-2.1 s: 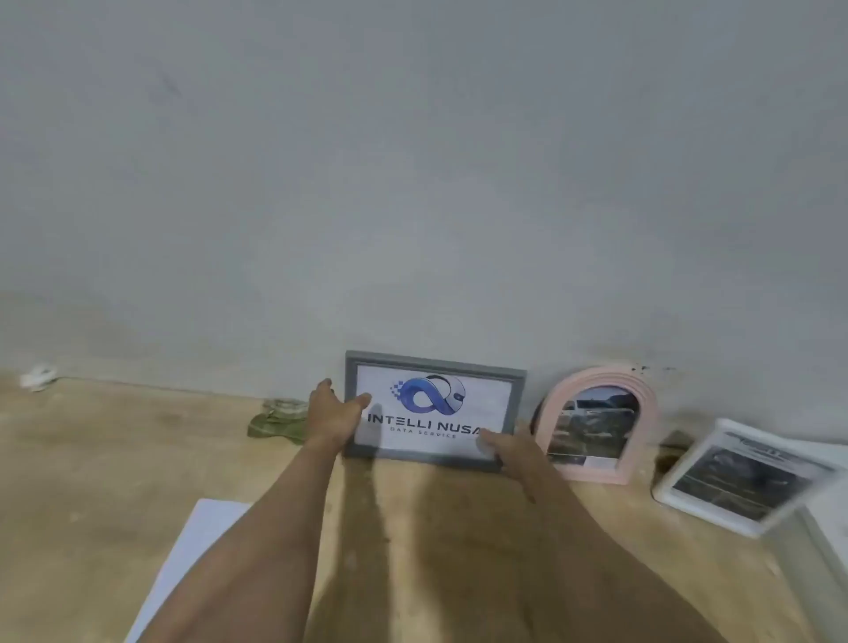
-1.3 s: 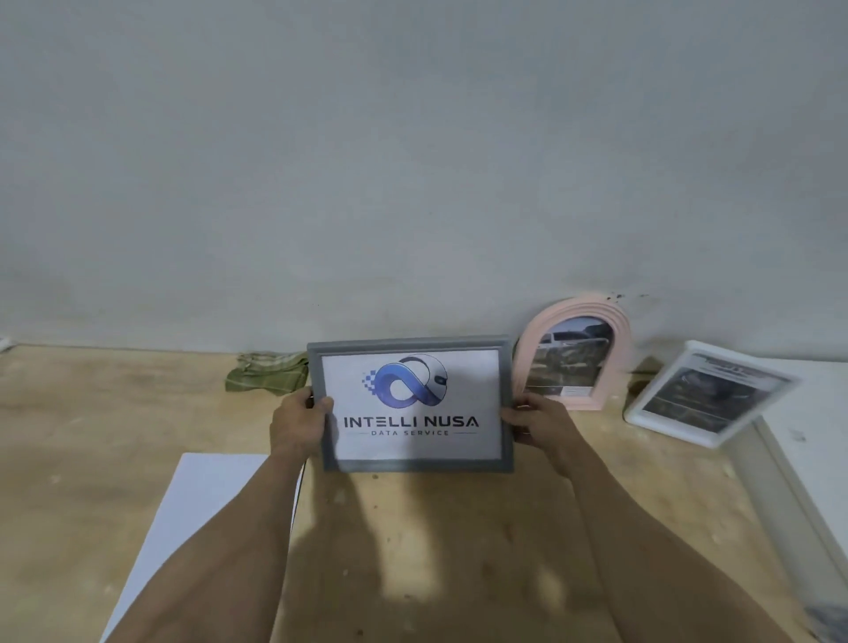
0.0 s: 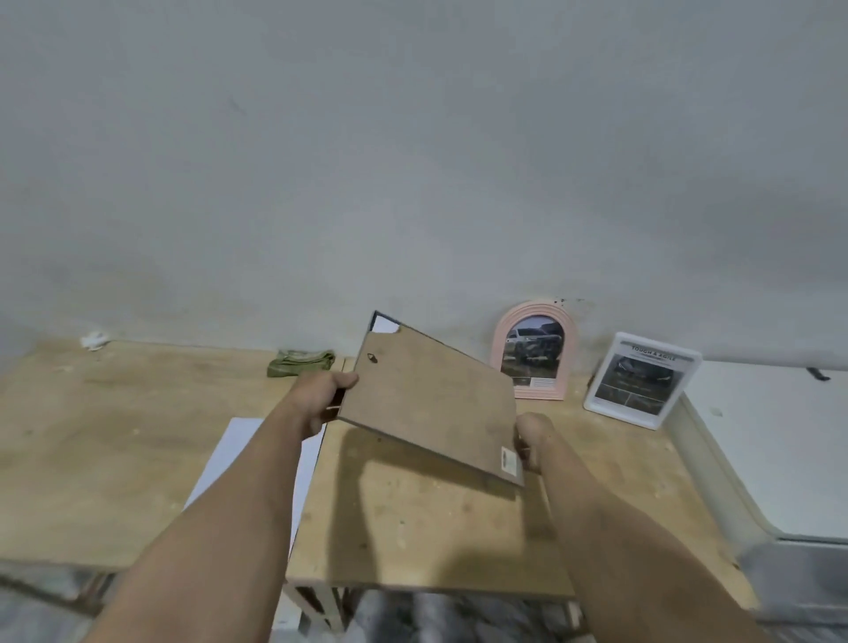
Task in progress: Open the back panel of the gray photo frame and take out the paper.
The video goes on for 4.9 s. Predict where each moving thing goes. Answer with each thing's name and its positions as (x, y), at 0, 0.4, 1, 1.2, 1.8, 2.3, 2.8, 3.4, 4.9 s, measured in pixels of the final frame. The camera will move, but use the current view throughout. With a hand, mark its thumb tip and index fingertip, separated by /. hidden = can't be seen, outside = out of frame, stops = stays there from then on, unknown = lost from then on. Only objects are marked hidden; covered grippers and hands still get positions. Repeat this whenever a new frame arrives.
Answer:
gray photo frame: (431, 404) (438, 477) (428, 519) (420, 519) stops
brown back panel: (432, 403) (431, 469) (424, 501) (425, 502) (424, 505) (430, 500) (432, 494) (562, 474) (625, 526)
left hand: (355, 383)/(358, 384) (344, 466)/(350, 473) (354, 476)/(354, 486) (383, 469)/(374, 458) (388, 430)/(370, 447) (379, 430)/(373, 446) (376, 421)/(375, 448) (469, 475)/(473, 459) (380, 497)/(359, 490)
right hand: (511, 439)/(507, 436) (526, 488)/(515, 493) (488, 529)/(509, 506) (464, 568)/(509, 515) (471, 558)/(507, 507) (469, 562)/(517, 505) (517, 504)/(508, 505) (654, 484)/(649, 482) (504, 501)/(507, 497)

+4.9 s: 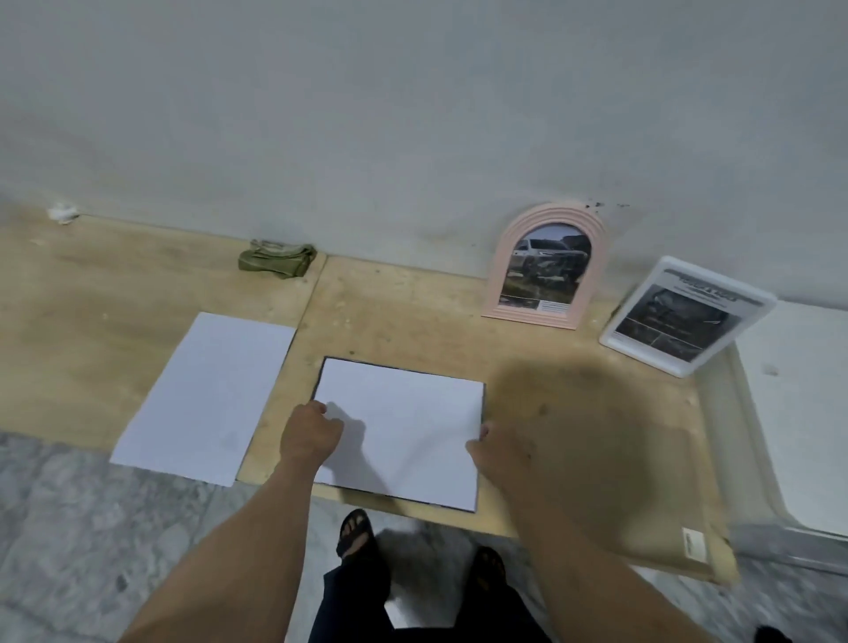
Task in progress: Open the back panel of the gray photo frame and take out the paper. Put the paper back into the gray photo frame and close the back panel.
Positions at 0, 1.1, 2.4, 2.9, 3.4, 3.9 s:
white paper with blue logo: (399, 434) (389, 432) (146, 367) (90, 355) (98, 359) (98, 359)
left hand: (338, 421)/(321, 408) (316, 402)/(314, 404) (67, 433)/(63, 437) (21, 418)/(9, 424) (85, 434)/(89, 461) (137, 463)/(119, 471)
right hand: (474, 444)/(477, 441) (469, 444)/(472, 439) (220, 323)/(218, 324) (150, 298)/(150, 298) (206, 315)/(219, 304) (233, 336)/(242, 333)

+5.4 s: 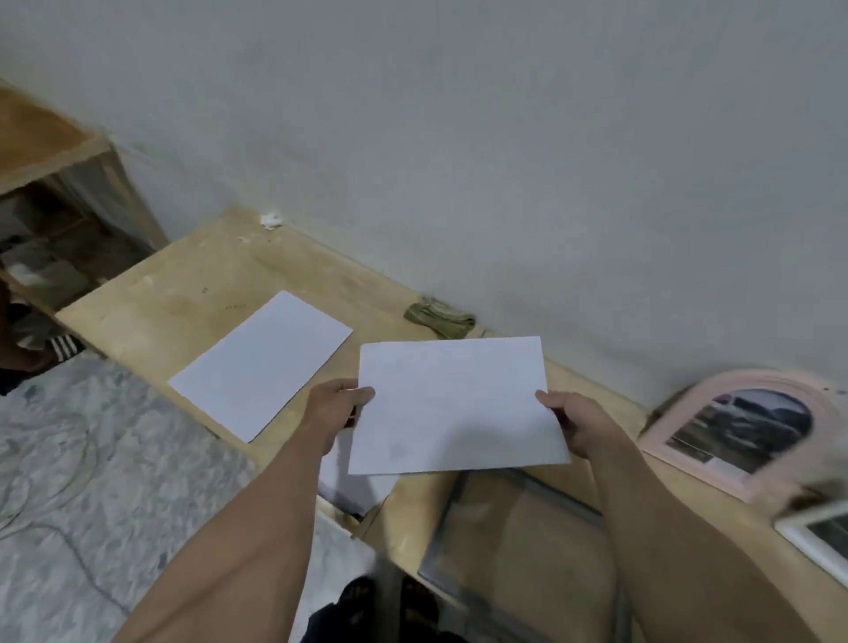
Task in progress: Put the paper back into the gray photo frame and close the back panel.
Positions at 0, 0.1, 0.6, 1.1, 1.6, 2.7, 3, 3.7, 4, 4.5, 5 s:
brown back panel: hidden hidden outside outside outside outside outside outside outside outside (708, 623)
paper with dark logo print and white back: (457, 406) (491, 431) (528, 566) (533, 565) (524, 556) (531, 558) (536, 563) stops
left hand: (370, 399)/(367, 395) (401, 413)/(403, 408) (461, 493)/(469, 488) (462, 509)/(468, 512) (461, 500)/(475, 495) (458, 484)/(467, 495) (491, 476)/(499, 490) (621, 565)/(619, 567) (714, 642)/(699, 639) outside (632, 571)/(640, 570)
right hand: (531, 403)/(531, 408) (571, 442)/(570, 451) (634, 619)/(633, 623) (644, 600)/(669, 614) (638, 597)/(656, 602) (647, 580)/(645, 579) (646, 602)/(648, 610) (662, 642)/(669, 612) outside outside outside

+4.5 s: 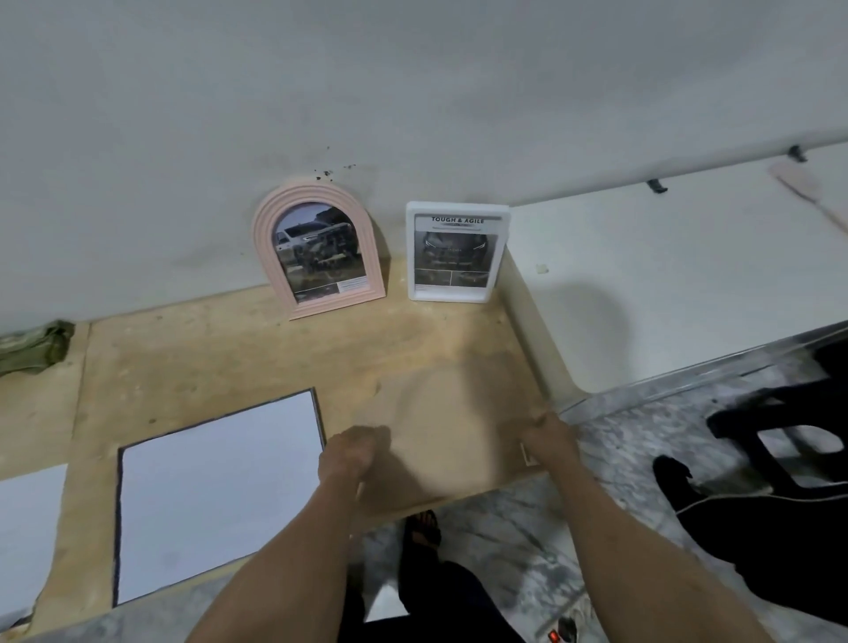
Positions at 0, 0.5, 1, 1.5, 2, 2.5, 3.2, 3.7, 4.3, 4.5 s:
gray photo frame: (221, 492) (221, 492) (221, 492) (221, 492) (221, 493) (203, 477) (188, 464) (191, 456) (148, 412) (77, 362)
brown back panel: (447, 435) (390, 406) (231, 484) (242, 484) (250, 482) (234, 465) (222, 449) (224, 442) (178, 395) (104, 352)
left hand: (371, 431)/(370, 447) (275, 437)/(278, 432) (95, 542)/(98, 536) (108, 542)/(107, 537) (113, 545)/(116, 534) (104, 524)/(102, 531) (102, 540)/(106, 513) (95, 523)/(107, 501) (46, 493)/(60, 470) (19, 453)/outside
right hand: (521, 428)/(533, 427) (468, 416)/(469, 419) (326, 468)/(316, 471) (331, 474)/(322, 481) (319, 471)/(313, 477) (294, 470)/(291, 464) (263, 492)/(284, 461) (277, 450)/(292, 455) (237, 364)/(243, 390) (123, 306)/(157, 341)

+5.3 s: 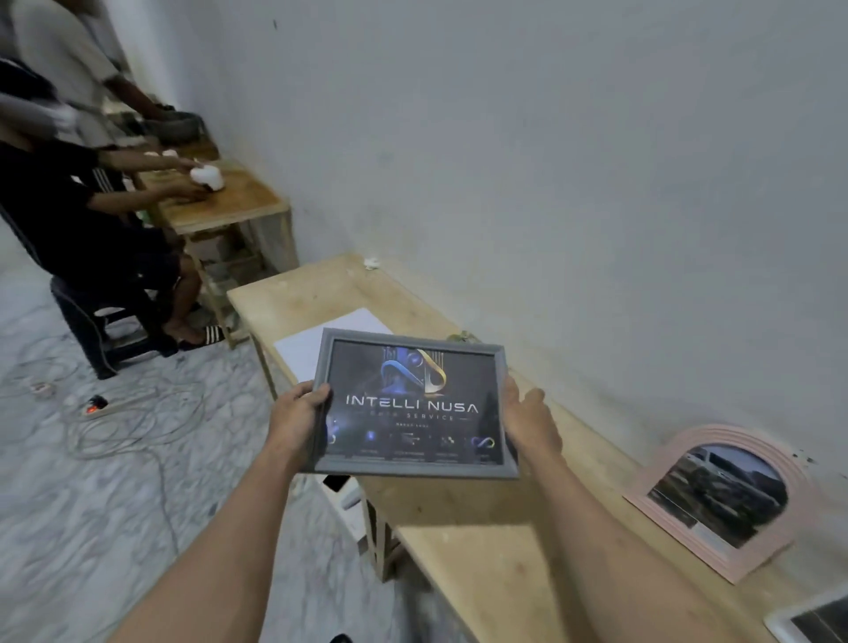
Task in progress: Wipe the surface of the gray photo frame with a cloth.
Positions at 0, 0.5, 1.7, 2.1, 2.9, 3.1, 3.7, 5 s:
gray photo frame: (411, 404) (376, 388) (378, 364) (377, 388) (386, 420) (391, 421) (393, 414) (393, 425)
paper with dark logo print and white back: (411, 404) (376, 389) (378, 366) (378, 390) (387, 421) (391, 422) (393, 415) (393, 427)
green cloth: (462, 338) (462, 338) (461, 339) (483, 377) (427, 463) (445, 401) (441, 448) (328, 451)
left hand: (329, 389)/(333, 392) (304, 374)/(312, 382) (332, 346)/(331, 350) (338, 361)/(335, 364) (342, 383)/(341, 392) (347, 382)/(346, 393) (349, 382)/(349, 391) (337, 390)/(345, 404)
right hand: (511, 378)/(529, 397) (469, 361)/(459, 394) (473, 341)/(473, 343) (490, 369)/(488, 362) (433, 466)/(422, 446) (449, 411)/(444, 388) (451, 436)/(452, 424) (330, 441)/(327, 418)

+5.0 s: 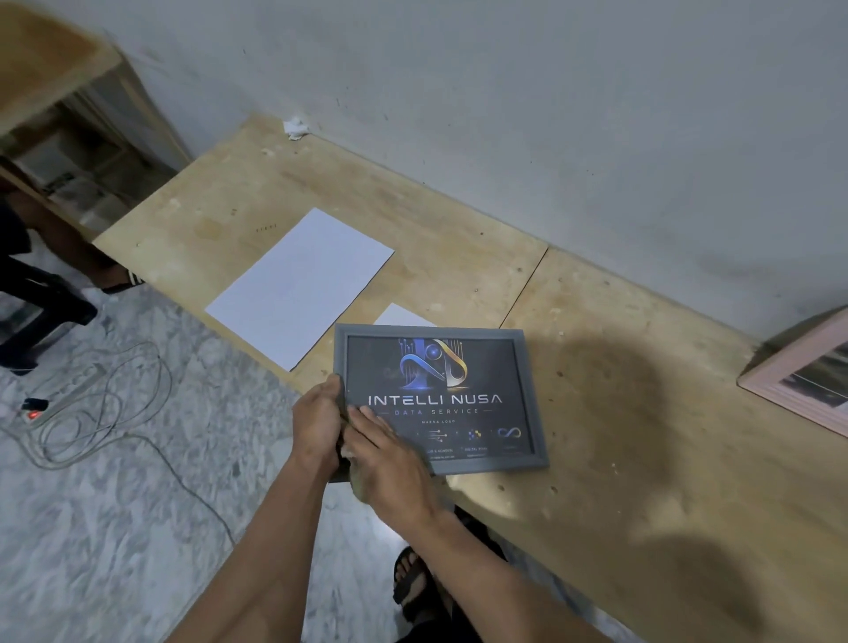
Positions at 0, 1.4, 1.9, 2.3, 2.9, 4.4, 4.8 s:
gray photo frame: (437, 400) (443, 388) (454, 387) (459, 400) (462, 408) (457, 392) (456, 389)
paper with dark logo print and white back: (437, 400) (443, 388) (460, 387) (465, 393) (458, 408) (457, 392) (456, 389)
green cloth: (363, 475) (392, 431) (405, 356) (419, 409) (519, 344) (519, 334) (531, 449)
left hand: (337, 376)/(357, 390) (347, 367)/(355, 382) (356, 357)/(367, 379) (364, 371)/(373, 392) (376, 390)/(387, 390) (376, 359)/(381, 359) (376, 351)/(381, 354)
right hand: (359, 456)/(341, 426) (389, 442)/(360, 429) (394, 361)/(372, 345) (425, 393)/(406, 379) (512, 362)/(501, 324) (532, 340)/(513, 314) (522, 472)/(500, 433)

